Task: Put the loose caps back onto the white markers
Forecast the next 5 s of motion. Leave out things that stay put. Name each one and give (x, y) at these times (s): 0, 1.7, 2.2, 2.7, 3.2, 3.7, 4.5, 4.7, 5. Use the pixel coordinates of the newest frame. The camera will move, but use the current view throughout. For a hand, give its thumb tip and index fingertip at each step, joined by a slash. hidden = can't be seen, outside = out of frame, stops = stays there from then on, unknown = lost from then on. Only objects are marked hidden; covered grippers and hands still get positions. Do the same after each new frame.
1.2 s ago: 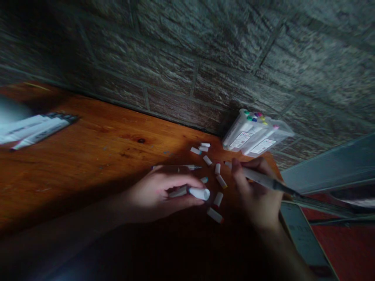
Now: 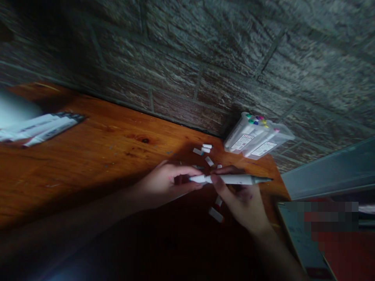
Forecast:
white marker with teal end: (236, 180) (223, 202) (236, 145) (216, 160) (203, 136) (193, 151) (180, 147) (178, 146) (186, 157)
white cap with teal end: (197, 179) (182, 200) (203, 156) (192, 167) (182, 169) (171, 171) (166, 167) (163, 168) (167, 171)
white cap with orange end: (216, 215) (216, 215) (216, 215) (216, 215) (215, 217) (222, 169) (228, 174) (223, 185) (223, 185)
left hand: (200, 186)/(203, 180) (183, 140)/(201, 155) (175, 139)/(174, 149) (193, 172)/(197, 163) (186, 157)/(192, 167) (183, 165)/(194, 169) (182, 148)/(189, 158) (187, 154)/(188, 156) (188, 155)/(193, 165)
right hand: (214, 177)/(214, 175) (209, 182)/(195, 193) (210, 152)/(208, 146) (204, 158)/(202, 156) (219, 216)/(218, 212) (228, 182)/(230, 173) (229, 172)/(229, 173) (228, 175)/(228, 175) (218, 180)/(221, 184)

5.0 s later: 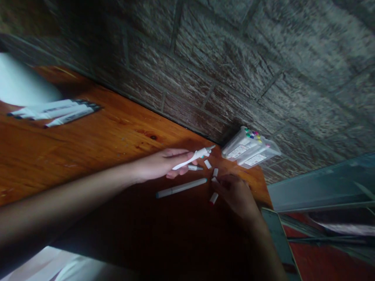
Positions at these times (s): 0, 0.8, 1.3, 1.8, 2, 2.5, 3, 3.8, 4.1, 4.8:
white marker with teal end: (194, 158) (199, 173) (200, 180) (207, 204) (207, 199) (200, 174) (218, 169) (224, 174) (216, 167) (213, 166)
white cap with teal end: (177, 167) (181, 172) (183, 175) (184, 174) (184, 173) (184, 172) (195, 168) (202, 170) (192, 166) (192, 164)
white cap with yellow end: (215, 180) (222, 171) (219, 185) (223, 208) (225, 201) (218, 177) (240, 169) (249, 176) (243, 168) (239, 167)
left hand: (197, 156)/(199, 166) (199, 178)/(200, 180) (199, 187)/(201, 186) (202, 211)/(208, 210) (204, 204)/(205, 202) (199, 179)/(203, 177) (188, 143)/(180, 155) (201, 167)/(192, 183) (200, 161)/(191, 184) (200, 159)/(189, 177)
right hand: (215, 182)/(217, 186) (229, 173)/(227, 171) (220, 178)/(215, 180) (239, 168)/(220, 189) (242, 166)/(226, 187) (218, 172)/(216, 180) (246, 166)/(241, 167) (234, 170)/(224, 171) (237, 169)/(222, 172) (236, 169)/(227, 170)

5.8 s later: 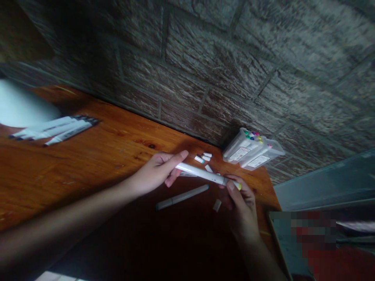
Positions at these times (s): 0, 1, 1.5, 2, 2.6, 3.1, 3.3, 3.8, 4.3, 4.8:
white marker with teal end: (205, 175) (193, 171) (189, 173) (185, 189) (233, 174) (260, 156) (267, 151) (269, 157) stops
white cap with teal end: (181, 165) (172, 151) (173, 151) (171, 161) (253, 150) (275, 143) (280, 141) (286, 148) stops
white cap with yellow end: (234, 184) hidden hidden (198, 223) (220, 189) hidden hidden hidden hidden hidden
white cap with orange end: (224, 191) (224, 191) (224, 191) (224, 191) (224, 191) (224, 191) (224, 191) (224, 191) (223, 188) (219, 180)
left hand: (188, 154)/(175, 181) (180, 145)/(181, 144) (187, 157)/(193, 140) (189, 158)/(194, 151) (176, 140)/(170, 153) (177, 141)/(171, 157) (182, 153)/(180, 160) (186, 177)/(184, 179) (189, 171)/(197, 159) (190, 186)/(197, 175)
right hand: (228, 183)/(224, 178) (213, 190)/(211, 177) (199, 197)/(200, 191) (191, 211)/(188, 208) (227, 177)/(228, 175) unknown

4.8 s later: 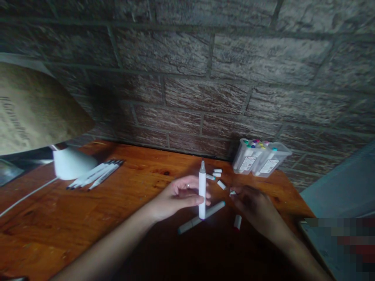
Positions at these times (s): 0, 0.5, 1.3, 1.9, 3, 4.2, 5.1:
white cap with orange end: (233, 193) (230, 197) (230, 190) (224, 197) (220, 206) (220, 206) hidden
white marker with purple end: (202, 191) (204, 193) (201, 188) (205, 196) (214, 204) stops
left hand: (203, 202)/(207, 190) (205, 202)/(207, 193) (205, 188)/(206, 186) (211, 197)/(211, 199) (215, 211)/(219, 209) stops
right hand: (233, 194)/(229, 191) (230, 200)/(226, 193) (231, 197)/(228, 187) (225, 203)/(221, 197) (221, 209)/(220, 209) (220, 211)/(219, 211) (218, 211)/(216, 211)

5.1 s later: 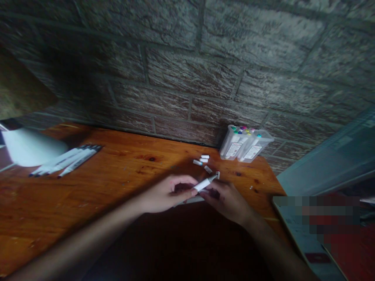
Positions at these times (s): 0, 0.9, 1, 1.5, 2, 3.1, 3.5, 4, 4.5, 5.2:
white cap with orange end: hidden hidden hidden (202, 182) (221, 166) (218, 170) (219, 172) (227, 202) (227, 193) (228, 170)
white marker with purple end: (198, 187) (200, 194) (201, 194) (195, 179) (197, 178) (198, 181) (197, 180) (207, 202) (209, 193) (205, 172)
left hand: (199, 193)/(204, 193) (200, 199)/(204, 199) (200, 198)/(204, 198) (197, 186)/(200, 185) (197, 186)/(200, 184) (196, 186)/(201, 182) (195, 185)/(200, 181) (204, 205)/(208, 203) (204, 201)/(210, 193) (188, 169)/(186, 179)
right hand: (203, 194)/(201, 194) (203, 198)/(201, 200) (203, 197)/(201, 200) (205, 185)/(202, 184) (225, 167)/(222, 169) (224, 169)/(222, 170) (224, 169)/(222, 171) (238, 161)/(221, 178) (230, 165)/(221, 179) (233, 166)/(231, 175)

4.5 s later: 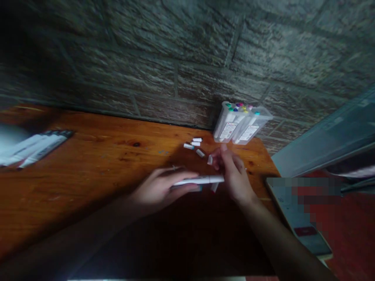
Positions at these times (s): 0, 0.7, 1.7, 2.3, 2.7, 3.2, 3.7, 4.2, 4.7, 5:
white cap with orange end: (217, 179) (219, 155) (213, 157) (251, 136) (252, 137) (217, 157) (220, 158) (228, 151) (277, 135) (268, 97)
white marker with purple end: (197, 180) (192, 158) (186, 158) (230, 132) (230, 130) (194, 158) (193, 160) (201, 152) (250, 127) (249, 104)
left hand: (192, 189)/(198, 179) (171, 155)/(170, 166) (163, 149)/(166, 162) (164, 151)/(166, 169) (166, 151)/(167, 167) (170, 153)/(171, 167) (170, 154)/(170, 167) (169, 152)/(168, 167) (178, 167)/(181, 167) (179, 196)/(182, 188)
right hand: (220, 148)/(211, 164) (224, 149)/(222, 159) (217, 154)/(216, 154) (256, 135)/(255, 138) (257, 134)/(256, 139) (220, 150)/(219, 153) (218, 154)/(216, 151) (216, 157)/(214, 150) (269, 130)/(261, 138) (259, 94)/(259, 108)

